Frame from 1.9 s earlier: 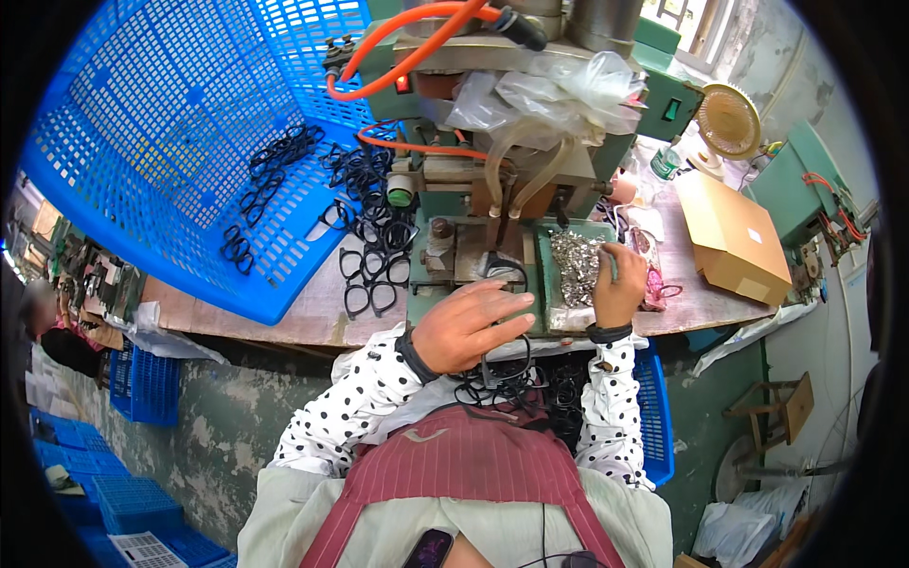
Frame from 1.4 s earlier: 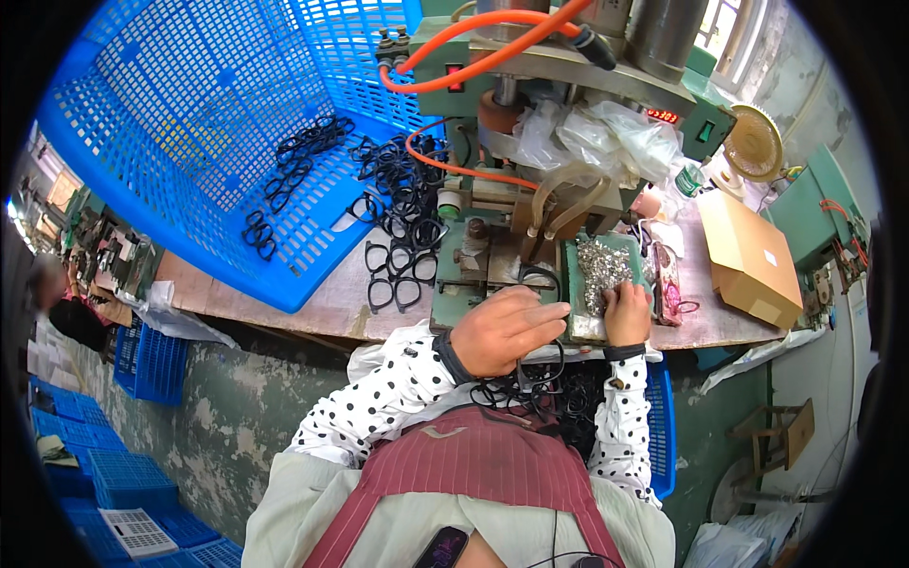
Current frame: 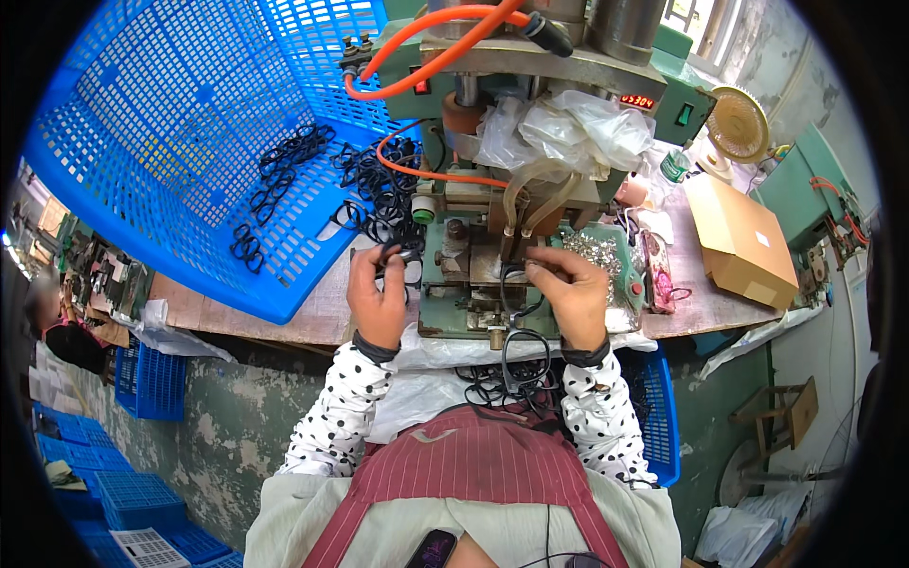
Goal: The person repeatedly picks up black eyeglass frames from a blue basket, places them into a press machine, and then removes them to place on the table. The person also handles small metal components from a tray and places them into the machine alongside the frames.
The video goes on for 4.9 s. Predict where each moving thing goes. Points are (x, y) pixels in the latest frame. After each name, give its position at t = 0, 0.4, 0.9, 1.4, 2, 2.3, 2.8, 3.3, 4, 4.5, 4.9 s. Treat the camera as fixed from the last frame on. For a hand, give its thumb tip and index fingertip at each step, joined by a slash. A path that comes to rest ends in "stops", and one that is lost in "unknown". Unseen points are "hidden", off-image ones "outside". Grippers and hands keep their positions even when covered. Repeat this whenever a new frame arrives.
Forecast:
black eyeglass frame: (401, 257) (463, 280) (522, 324) (524, 323) (524, 323) (524, 323) (524, 323) hidden hidden hidden hidden
black eyeglass frame: (365, 282) (365, 282) (365, 282) (365, 282) (353, 269) (385, 281) (403, 271) (522, 322) stops
black eyeglass frame: (390, 284) (390, 284) (390, 284) (390, 284) (390, 284) (390, 284) (390, 284) (390, 284) (390, 284) (369, 292) (396, 291)
left hand: (394, 259)/(393, 253) (478, 317)/(492, 301) (508, 333)/(539, 322) (434, 314)/(436, 297) (346, 255)/(337, 251) (385, 269)/(377, 273) (394, 266)/(394, 253) (511, 335)/(543, 321) (411, 323)/(414, 310) (367, 290)/(369, 282) (387, 270)/(401, 280)
right hand: (532, 275)/(534, 256) (513, 254)/(542, 222) (591, 278)/(601, 267) (603, 270)/(606, 266) (579, 268)/(578, 260) (544, 276)/(541, 260) (511, 254)/(537, 223) (597, 268)/(611, 259) (606, 268)/(607, 266) (612, 268)/(615, 264) (548, 266)/(547, 255)

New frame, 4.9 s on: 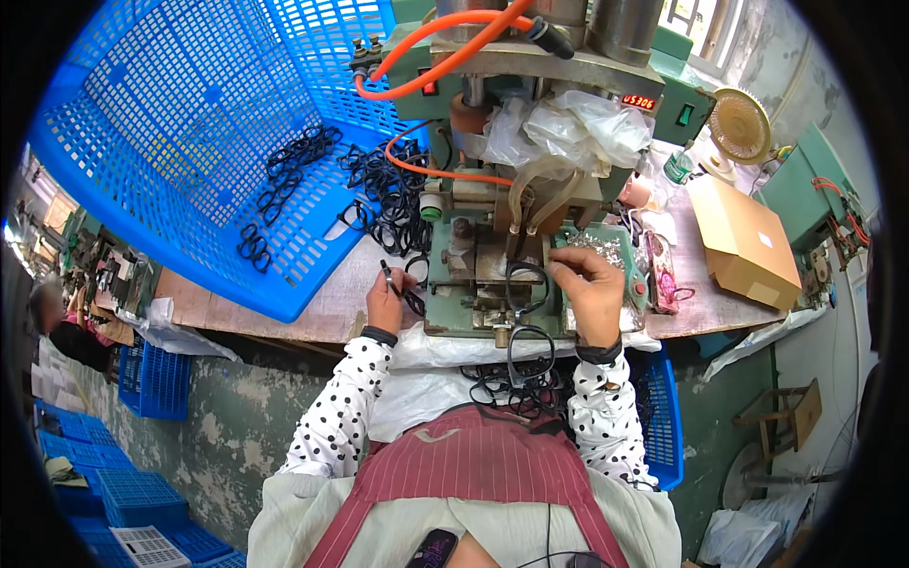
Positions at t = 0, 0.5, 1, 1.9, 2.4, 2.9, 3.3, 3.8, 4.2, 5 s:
black eyeglass frame: (403, 290) (444, 275) (530, 322) (531, 322) (531, 322) hidden hidden hidden hidden hidden
black eyeglass frame: hidden hidden hidden hidden (376, 292) (434, 207) (430, 202) (528, 327) (528, 322) (531, 319)
bunch of black eyeglass frames: (388, 192) (388, 192) (388, 192) (382, 186) (360, 200) stops
left hand: (395, 270)/(408, 280) (460, 302)/(464, 281) (519, 334)/(547, 317) (405, 219)/(407, 209) (359, 264)/(372, 268) (437, 212)/(437, 202) (433, 211)/(443, 203) (518, 337)/(546, 324) (514, 332)/(544, 317) (344, 281)/(332, 281)
right hand: (553, 265)/(552, 254) (520, 255)/(547, 222) (613, 295)/(627, 287) (615, 272)/(618, 271) (594, 264)/(597, 260) (535, 267)/(540, 252) (516, 256)/(547, 222) (552, 243)/(576, 215) (596, 275)/(606, 269) (612, 263)/(614, 261)

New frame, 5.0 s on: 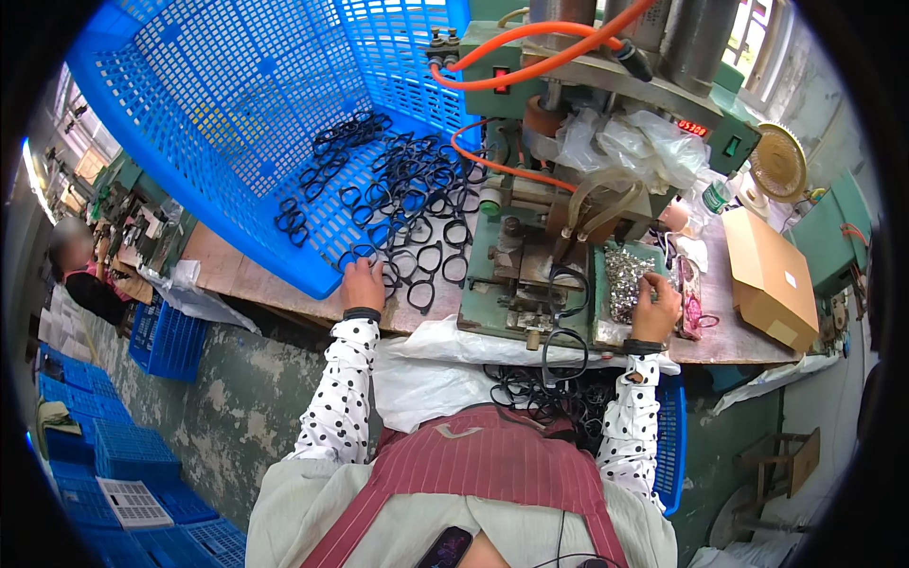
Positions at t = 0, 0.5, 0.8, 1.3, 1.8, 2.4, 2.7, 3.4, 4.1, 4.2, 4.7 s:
black eyeglass frame: (381, 275) (487, 278) (559, 316) (563, 324) (566, 323) (563, 326) (563, 326) hidden hidden hidden hidden
black eyeglass frame: hidden hidden hidden hidden hidden (402, 239) (399, 227) (554, 332) (557, 328) stops
left hand: (379, 265)/(367, 263) (496, 286)/(503, 260) (566, 341)/(583, 312) (558, 342)/(588, 332) (557, 346)/(589, 333) (411, 244)/(394, 244) (407, 230)/(389, 216) (555, 351)/(585, 337) (548, 342)/(582, 332) (552, 342)/(584, 332) (393, 278)/(401, 269)
right hand: (644, 280)/(646, 278) (589, 270)/(596, 254) (570, 274)/(592, 250) (628, 259)/(650, 244) (634, 278)/(638, 275) (637, 280)/(640, 277) (619, 277)/(619, 267) (562, 258)/(589, 232) (616, 281)/(629, 278) (624, 277)/(633, 277) (634, 274)/(639, 272)

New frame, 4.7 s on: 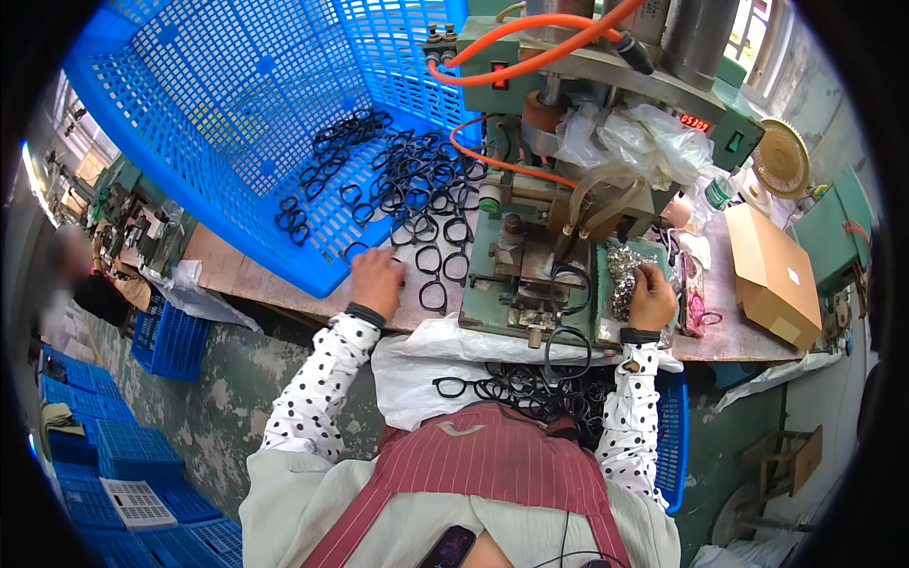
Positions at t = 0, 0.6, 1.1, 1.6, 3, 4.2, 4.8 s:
black eyeglass frame: (372, 260) (487, 262) (561, 329) (484, 173) (565, 324) hidden hidden
black eyeglass frame: (430, 277) (430, 277) (430, 277) hidden (428, 265) (562, 326) (565, 322)
left hand: (395, 276)/(402, 267) (471, 268)/(478, 266) (555, 341)/(581, 333) (492, 197)/(496, 182) (448, 270)/(439, 261) (552, 344)/(582, 329) (554, 339)/(589, 329)
right hand: (638, 271)/(643, 269) (611, 267)/(614, 254) (590, 263)/(591, 255) (560, 257)/(588, 246) (645, 288)/(649, 288) (565, 255)/(595, 228) (632, 288)/(642, 282)

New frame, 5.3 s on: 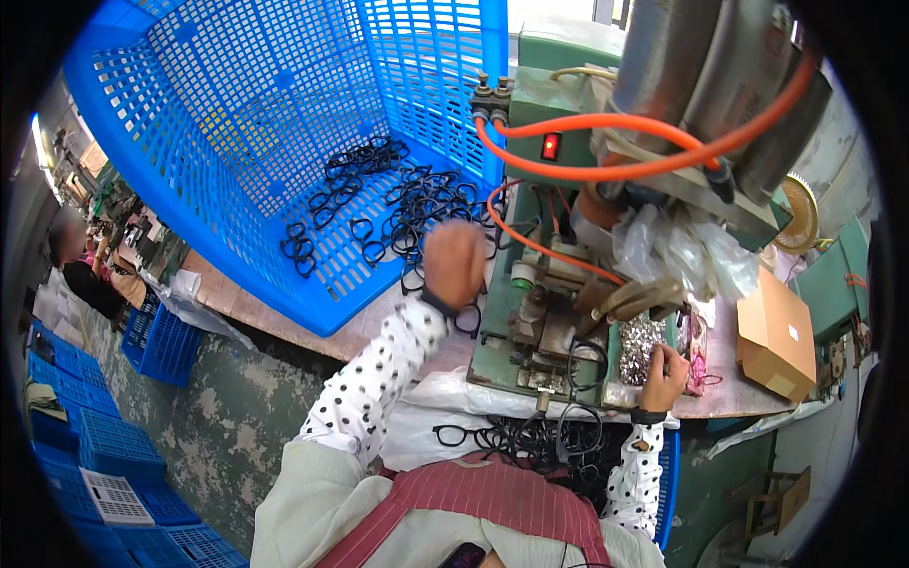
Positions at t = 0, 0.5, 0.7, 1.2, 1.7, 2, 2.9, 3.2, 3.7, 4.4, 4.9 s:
black eyeglass frame: hidden hidden hidden (401, 279) (490, 278) (502, 245) (567, 383) (561, 380) (561, 380) hidden hidden
black eyeglass frame: hidden hidden hidden hidden hidden hidden hidden hidden (424, 264) (549, 365) (560, 382)
bunch of black eyeglass frames: (430, 213) (436, 215) (450, 245) (516, 330) stops
left hand: (488, 256)/(479, 247) (420, 220)/(408, 230) (437, 257)/(431, 255) (405, 257)/(408, 251) (510, 301)/(514, 273) (522, 280)/(526, 262) (563, 405)/(599, 396) (483, 333)/(476, 319) (430, 280)/(424, 273) (572, 417)/(594, 394) (564, 409)/(596, 402)
right hand: (659, 352)/(661, 349) (655, 351)/(659, 348) (653, 346)/(657, 343) (638, 336)/(642, 328) (588, 333)/(612, 316) (580, 324)/(610, 306) (648, 347)/(652, 348) (654, 350)/(656, 347) (648, 345)/(650, 339) (584, 333)/(607, 308) (654, 334)/(671, 325)

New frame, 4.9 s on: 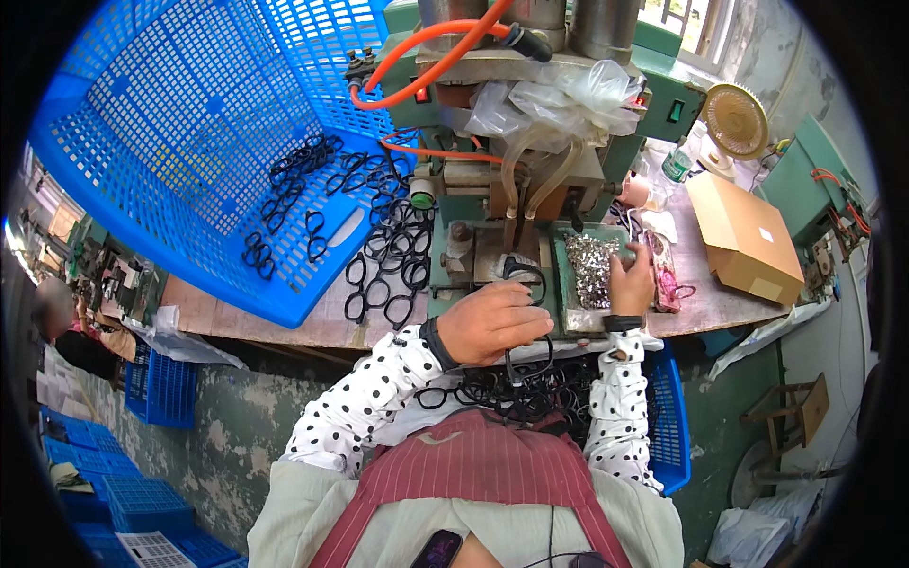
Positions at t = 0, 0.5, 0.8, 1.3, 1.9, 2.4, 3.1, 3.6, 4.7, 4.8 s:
black eyeglass frame: hidden hidden (417, 257) (408, 250) (522, 313) (529, 322) (526, 320) (526, 320) hidden hidden
black eyeglass frame: hidden hidden hidden hidden (385, 302) (385, 302) (385, 302) (395, 277) (521, 331) (527, 324)
left hand: (521, 341)/(547, 325) (525, 337)/(550, 323) (426, 254)/(425, 246) (416, 249)/(413, 244) (524, 331)/(542, 304) (517, 339)/(551, 327) (450, 305)/(448, 287) (398, 283)/(396, 274) (513, 351)/(543, 333) (515, 345)/(549, 327)
right hand: (608, 257)/(624, 244) (608, 266)/(612, 267) (615, 266)/(619, 266) (612, 266)/(615, 261) (527, 264)/(547, 238) (595, 254)/(612, 238) (603, 264)/(606, 263) (602, 267)/(603, 261) (525, 252)/(551, 229) (558, 247)/(580, 226)

